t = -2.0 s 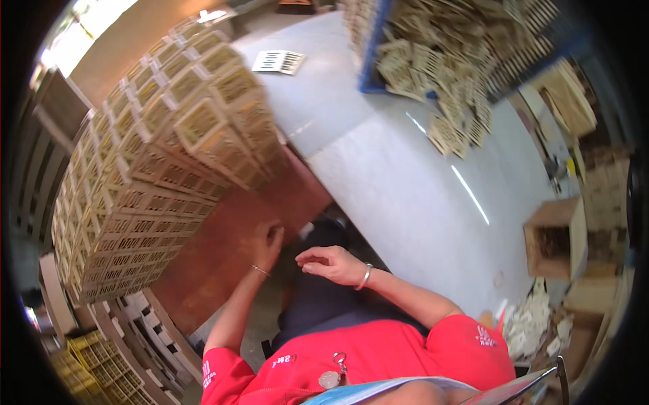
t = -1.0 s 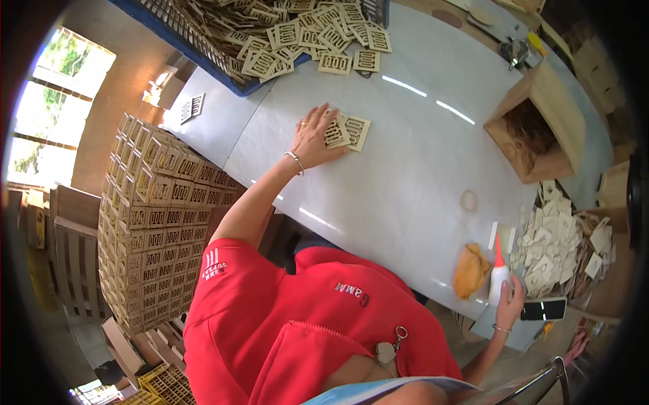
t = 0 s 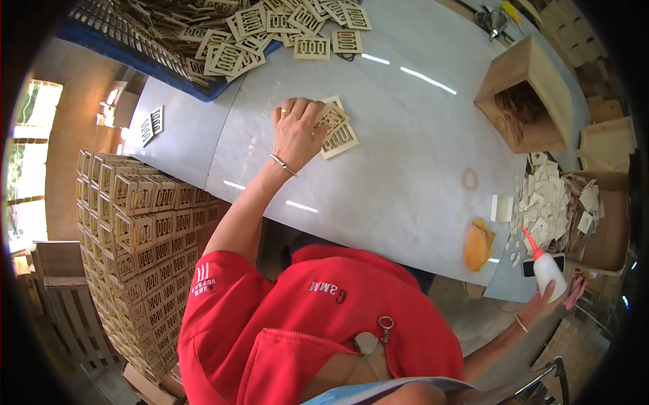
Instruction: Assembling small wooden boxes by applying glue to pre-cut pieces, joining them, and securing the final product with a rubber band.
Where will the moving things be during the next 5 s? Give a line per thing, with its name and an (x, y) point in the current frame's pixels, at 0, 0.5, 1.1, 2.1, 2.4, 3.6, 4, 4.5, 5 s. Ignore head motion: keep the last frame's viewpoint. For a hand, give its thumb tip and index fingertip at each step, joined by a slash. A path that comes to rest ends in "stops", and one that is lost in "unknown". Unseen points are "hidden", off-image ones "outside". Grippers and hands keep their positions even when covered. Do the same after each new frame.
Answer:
white glue bottle with red nozzle: (547, 271) (545, 253) (496, 219) (510, 226) (509, 222) (497, 235) (501, 222) (497, 215) (493, 217)
wooden lattice panel: (329, 119) (353, 189) (409, 225) (413, 224) (414, 223) (401, 193) (399, 162) stops
wooden lattice panel: hidden (308, 111) (308, 111) (308, 111) (308, 111) (308, 111) (308, 111) (298, 110) (375, 179)
left hand: (323, 126)/(323, 109) (339, 200)/(349, 199) (402, 213)/(396, 211) (398, 208)/(398, 206) (398, 205)/(399, 206) (387, 177)/(388, 179) (366, 145)/(353, 133) (293, 128)/(291, 96) (359, 173)/(357, 174)
right hand: (552, 278)/(560, 275) (546, 252)/(571, 242) (516, 226)/(524, 187) (528, 231)/(532, 201) (528, 226)/(529, 200) (517, 241)/(510, 206) (523, 231)/(512, 204) (519, 229)/(509, 199) (514, 225)/(513, 196)

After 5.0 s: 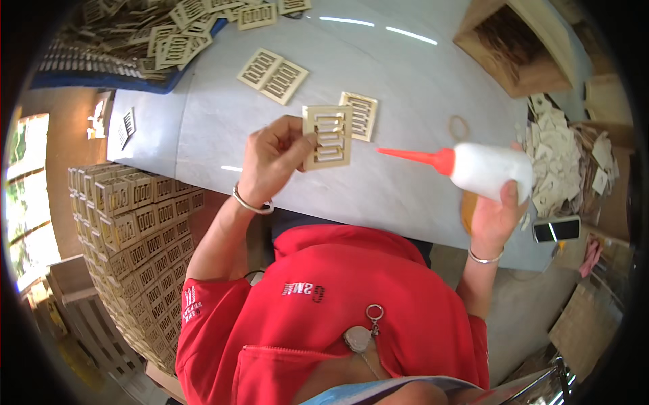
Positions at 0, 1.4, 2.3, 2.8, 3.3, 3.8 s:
white glue bottle with red nozzle: (483, 170) (501, 176) (488, 197) (492, 186) (490, 175) (490, 170)
wooden lattice panel: (328, 137) (374, 183) (360, 162) (337, 129) stops
wooden lattice panel: (260, 68) (260, 68) (260, 68) (260, 68) (243, 51) (333, 125)
left hand: (309, 133)/(309, 135) (351, 176)/(357, 176) (333, 155)/(344, 156) (303, 109)/(293, 104) (251, 62)/(241, 63) (309, 139)/(300, 100)
right hand: (514, 181)/(513, 145) (528, 184)/(527, 153) (516, 206)/(510, 160) (520, 194)/(510, 161) (517, 182)/(505, 154) (523, 183)/(516, 145)

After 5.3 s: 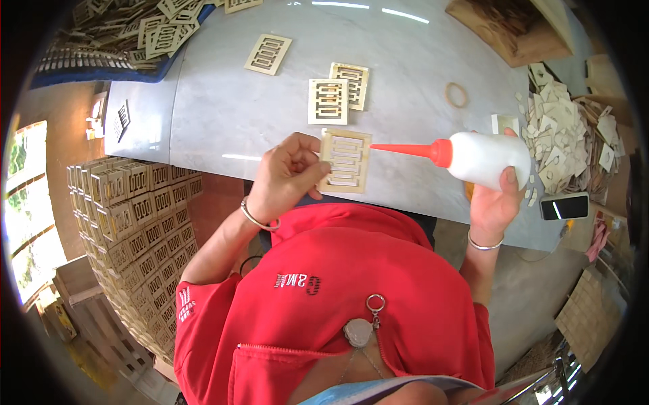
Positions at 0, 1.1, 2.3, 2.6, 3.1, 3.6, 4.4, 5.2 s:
white glue bottle with red nozzle: (479, 158) (494, 160) (489, 171) (489, 164) (487, 160) (486, 152) (494, 169) (491, 167)
wooden lattice panel: (345, 161) (367, 163) (338, 128) (319, 113) stops
wooden lattice panel: (268, 54) (268, 54) (268, 54) (268, 54) (272, 51) (256, 57) (338, 207) (379, 156)
left hand: (325, 166)/(321, 154) (341, 170)/(339, 156) (316, 134)/(315, 126) (307, 117)/(299, 112) (278, 61)/(260, 59) (237, 62)/(244, 60) (315, 199)/(333, 188) (360, 164)/(360, 142)
right hand: (510, 167)/(506, 130) (520, 165)/(524, 133) (516, 177)/(508, 137) (515, 167)/(507, 135) (515, 157)/(502, 129) (516, 150)/(503, 123) (526, 178)/(517, 143) (520, 178)/(522, 143)

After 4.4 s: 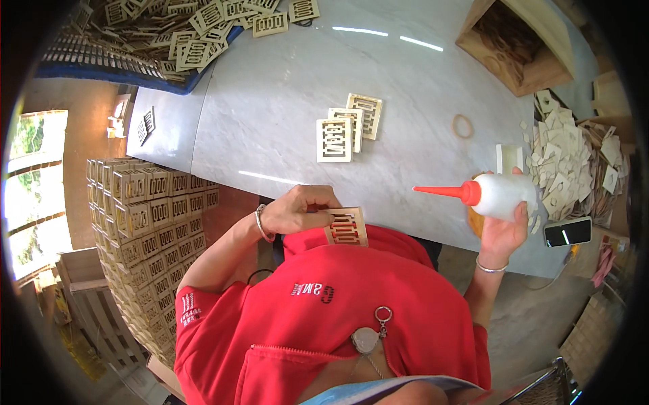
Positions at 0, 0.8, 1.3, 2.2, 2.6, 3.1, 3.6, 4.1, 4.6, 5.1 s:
white glue bottle with red nozzle: (497, 196) (498, 193) (490, 185) (510, 191) (509, 205) (523, 221) (522, 210) stops
wooden lattice panel: (346, 228) (386, 182) (396, 192) (396, 188) (398, 181) (400, 179) (388, 180) (385, 181) (398, 183) (398, 183)
square wooden piece with center hole: hidden hidden hidden hidden hidden hidden (552, 200) (548, 196) (496, 174) (417, 173)
left hand: (326, 219)/(343, 210) (368, 189)/(370, 169) (377, 199)/(379, 181) (377, 191)/(380, 176) (377, 184)/(382, 170) (382, 182)/(386, 169) (374, 182)/(373, 166) (372, 186)/(367, 164) (405, 182)/(405, 172) (397, 178)/(398, 189)
right hand: (524, 203)/(518, 171) (516, 203)/(521, 170) (508, 193)/(518, 162) (529, 200)/(531, 173) (524, 212)/(526, 182) (536, 232)/(532, 205) (538, 217)/(541, 218) (540, 205)/(553, 193) (502, 181)/(513, 156) (437, 186)/(433, 173)

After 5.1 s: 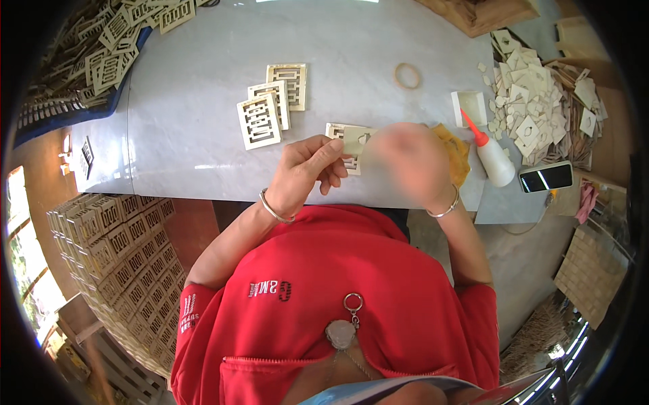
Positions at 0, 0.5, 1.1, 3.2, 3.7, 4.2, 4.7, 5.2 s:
wooden lattice panel: (272, 100) (272, 100) (272, 100) (272, 100) (272, 100) (270, 105) (271, 107) (385, 151)
wooden lattice panel: (259, 122) (259, 122) (259, 122) (326, 149) (338, 148) (326, 157) stops
square wooden piece with center hole: (359, 140) (352, 119) (350, 119) (353, 123) stops
left hand: (339, 148)/(342, 159) (328, 177)/(334, 161) (330, 178)/(336, 163) (317, 139)/(310, 133) (332, 146)/(321, 129) (267, 126)/(265, 77) (277, 132)/(259, 77) (366, 188)/(358, 109)
right hand: (388, 148)/(379, 135) (371, 119)/(373, 117) (369, 118)/(371, 115) (358, 127)/(365, 123) (360, 129)/(362, 125) (402, 135)/(407, 114) (376, 176)/(376, 167) (387, 181)/(381, 166)

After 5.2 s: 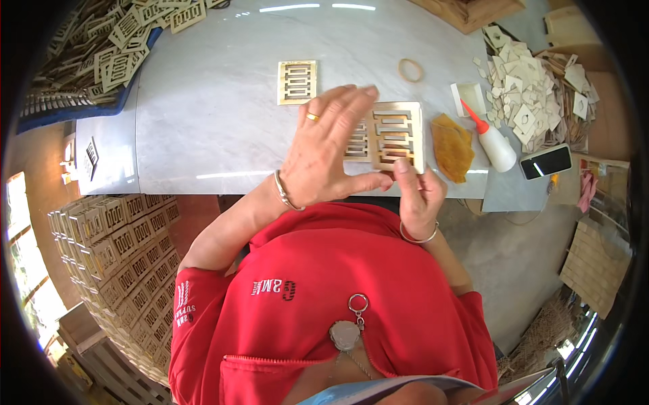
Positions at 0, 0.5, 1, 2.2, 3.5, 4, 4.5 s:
wooden lattice panel: (297, 82) (297, 82) (297, 82) (338, 66) (366, 139) (366, 141) (356, 184)
left hand: (381, 173)/(372, 94) (359, 108)/(337, 94) (359, 110)/(339, 93) (339, 97)/(317, 52) (344, 142)/(336, 130) (343, 143)/(333, 130) (334, 185)/(328, 172)
right hand: (400, 165)/(392, 152) (392, 156)/(392, 160) (380, 160)/(385, 163) (395, 149)/(410, 110) (388, 167)/(374, 126) (386, 146)/(388, 123) (375, 190)/(374, 168)

